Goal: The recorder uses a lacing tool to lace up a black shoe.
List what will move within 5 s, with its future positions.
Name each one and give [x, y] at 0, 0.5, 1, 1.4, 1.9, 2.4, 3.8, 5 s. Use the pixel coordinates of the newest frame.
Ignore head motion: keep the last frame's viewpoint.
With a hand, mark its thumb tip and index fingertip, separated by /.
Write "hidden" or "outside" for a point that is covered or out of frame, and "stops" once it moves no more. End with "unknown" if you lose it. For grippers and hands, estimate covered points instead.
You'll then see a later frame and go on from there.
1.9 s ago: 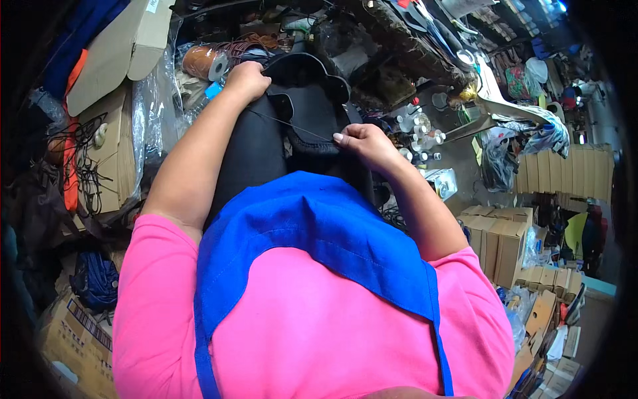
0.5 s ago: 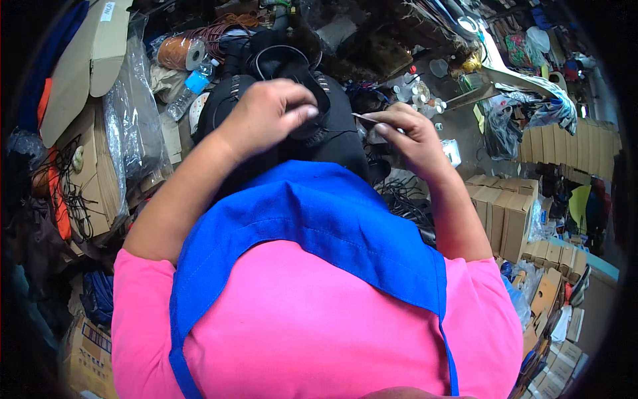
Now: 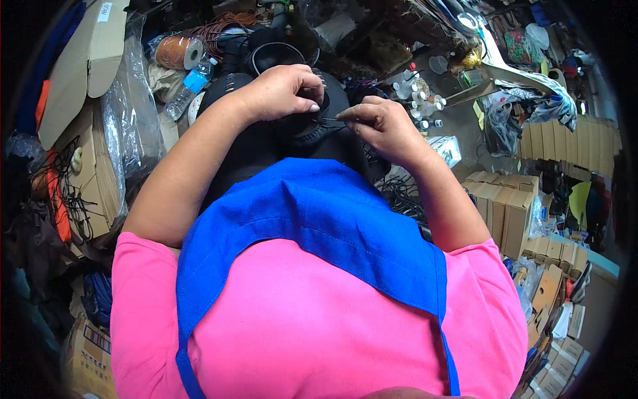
right hand: [354, 127]/[343, 118] [355, 127]/[344, 119] [352, 129]/[342, 120] [352, 132]/[341, 121] [354, 130]/[344, 121] [354, 132]/[343, 123] [350, 129]/[339, 119] [343, 137]/[329, 124]

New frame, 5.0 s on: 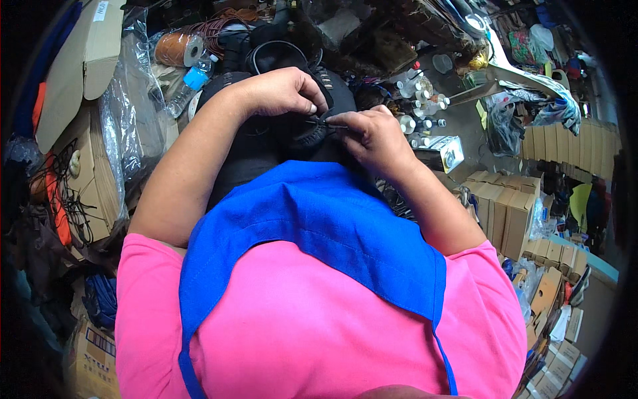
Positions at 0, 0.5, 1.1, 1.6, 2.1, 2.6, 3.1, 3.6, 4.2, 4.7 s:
metal lacing needle: [334, 126] [325, 120] [330, 121] [326, 121] [324, 119] [329, 120] [325, 121] stops
right hand: [346, 139]/[333, 125] [345, 132]/[334, 120] [350, 133]/[336, 122] [349, 138]/[333, 125] [349, 127]/[333, 119] [352, 127]/[338, 120] [352, 135]/[338, 123] [349, 133]/[335, 123] [352, 132]/[337, 123] [342, 127]/[330, 119]

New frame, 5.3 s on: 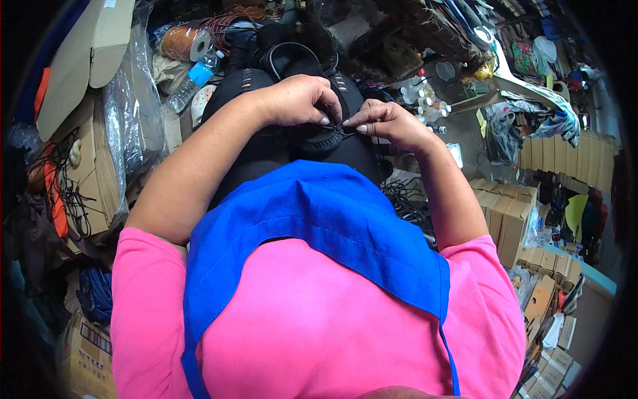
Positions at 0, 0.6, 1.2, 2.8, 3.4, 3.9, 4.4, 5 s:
thin black lace cord: [341, 132] [328, 128] [302, 121] [327, 133] [331, 134] [330, 134] [330, 132] [323, 131]
metal lacing needle: [339, 125] [330, 123] [321, 124] [322, 127] [326, 127] [324, 125] [324, 124] [311, 126]
metal lacing needle: hidden hidden [298, 134] [312, 127] [319, 128] [315, 125] [335, 130] [330, 126]
left hand: [322, 125]/[335, 120] [315, 122]/[329, 117] [278, 135]/[289, 128] [293, 127]/[306, 125] [302, 127]/[312, 123] [297, 127]/[308, 122] [305, 137]/[314, 131] [307, 135]/[306, 125]
right hand: [358, 134]/[345, 126] [340, 131]/[337, 125] [349, 145]/[334, 130] [349, 127]/[339, 124] [353, 133]/[335, 126] [350, 133]/[336, 122] [346, 139]/[334, 126] [335, 133]/[328, 121]

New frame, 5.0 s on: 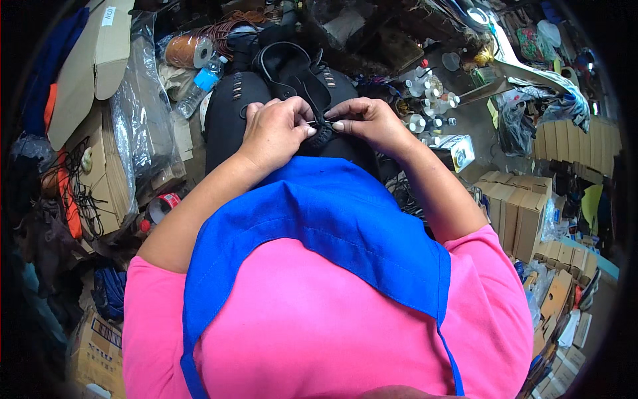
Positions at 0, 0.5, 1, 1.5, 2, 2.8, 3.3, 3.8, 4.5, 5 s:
thin black lace cord: [323, 127] [325, 128] [332, 126] [339, 118] [325, 123] [290, 124] [306, 126] [267, 124] [337, 122] [334, 125]
metal lacing needle: [311, 123] [319, 124] hidden hidden hidden [216, 134] hidden hidden [333, 118] [332, 123]
metal lacing needle: [330, 122] [328, 124] [342, 117] hidden hidden hidden hidden hidden hidden hidden
left hand: [307, 132]/[306, 122] [307, 125]/[309, 119] [303, 124]/[304, 121] [306, 124]/[306, 122] [292, 128]/[298, 125] [202, 140]/[201, 136] [258, 143]/[251, 138] [21, 193]/[16, 189] [316, 120]/[320, 110] [315, 123]/[327, 117]
right hand: [335, 128]/[328, 117] [336, 126]/[340, 120] [350, 130]/[353, 125] [363, 98]/[368, 88] [356, 119]/[346, 114] [407, 116]/[403, 112] [362, 122]/[351, 120] [472, 161]/[474, 155] [350, 116]/[345, 109] [347, 133]/[339, 122]

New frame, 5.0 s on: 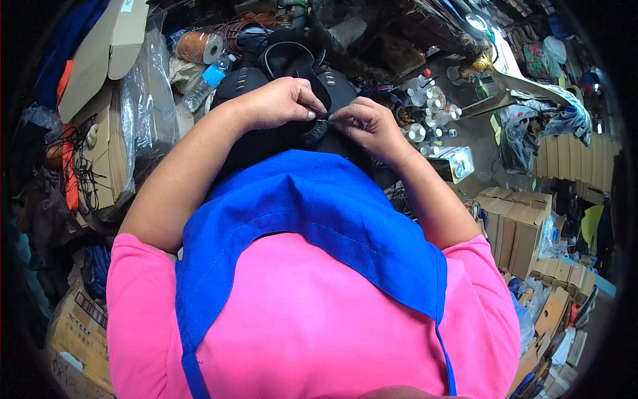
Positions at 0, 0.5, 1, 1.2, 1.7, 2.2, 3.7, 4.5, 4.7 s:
black leather shoe: [300, 96] [298, 97] [300, 96] [302, 96] [299, 98] [296, 92] [302, 82] [301, 90] [301, 90]
thin black lace cord: [329, 123] [319, 121] [320, 119] [329, 120] [318, 122] [277, 109] [296, 108] [335, 114] [324, 110]
left hand: [311, 119]/[323, 115] [307, 123]/[324, 118] [307, 118]/[317, 105] [309, 119]/[320, 109] [307, 118]/[315, 106] [204, 100]/[199, 110] [261, 60]/[248, 58] [306, 109]/[304, 92] [296, 85]/[300, 75]
right hand: [341, 131]/[334, 120] [341, 124]/[333, 122] [335, 124]/[330, 118] [345, 122]/[339, 111] [330, 125]/[327, 117] [497, 114]/[479, 100] [329, 116]/[342, 112] [373, 95]/[369, 82] [446, 60]/[441, 61]

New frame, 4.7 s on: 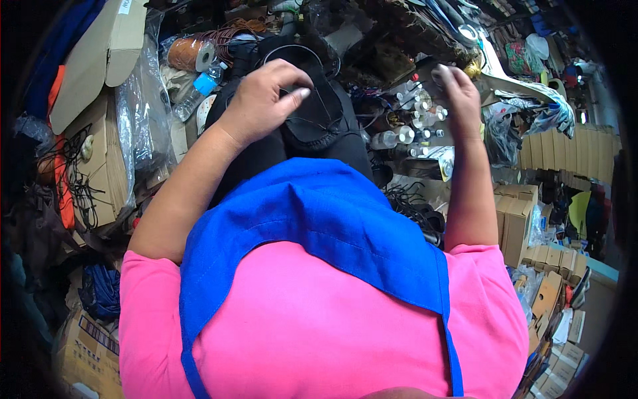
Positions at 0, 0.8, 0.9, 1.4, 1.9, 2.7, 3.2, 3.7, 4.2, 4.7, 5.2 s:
thin black lace cord: [327, 118] [334, 131] [340, 137] [343, 135] [337, 132] [328, 128] [336, 130] [335, 132] [314, 126] [299, 125] [316, 126]
metal lacing needle: hidden hidden hidden [348, 126] [339, 128] [332, 123] [334, 126] [335, 128] [324, 128] stops
left hand: [302, 94]/[305, 84] [330, 124]/[327, 116] [333, 124]/[328, 116] [325, 121]/[334, 118] [322, 122]/[333, 119] [321, 121]/[334, 118] [315, 126]/[328, 120] [315, 127]/[328, 122] [288, 107]/[310, 94] [266, 130]/[288, 104] [290, 129]/[298, 122]
right hand: [439, 68]/[434, 69] [346, 143]/[349, 139] [352, 146]/[363, 141] [367, 140]/[358, 129] [364, 142]/[348, 128] [357, 131]/[340, 122] [353, 130]/[340, 124] [353, 132]/[340, 127] [346, 137]/[338, 128] [354, 144]/[332, 129] [354, 140]/[335, 129]

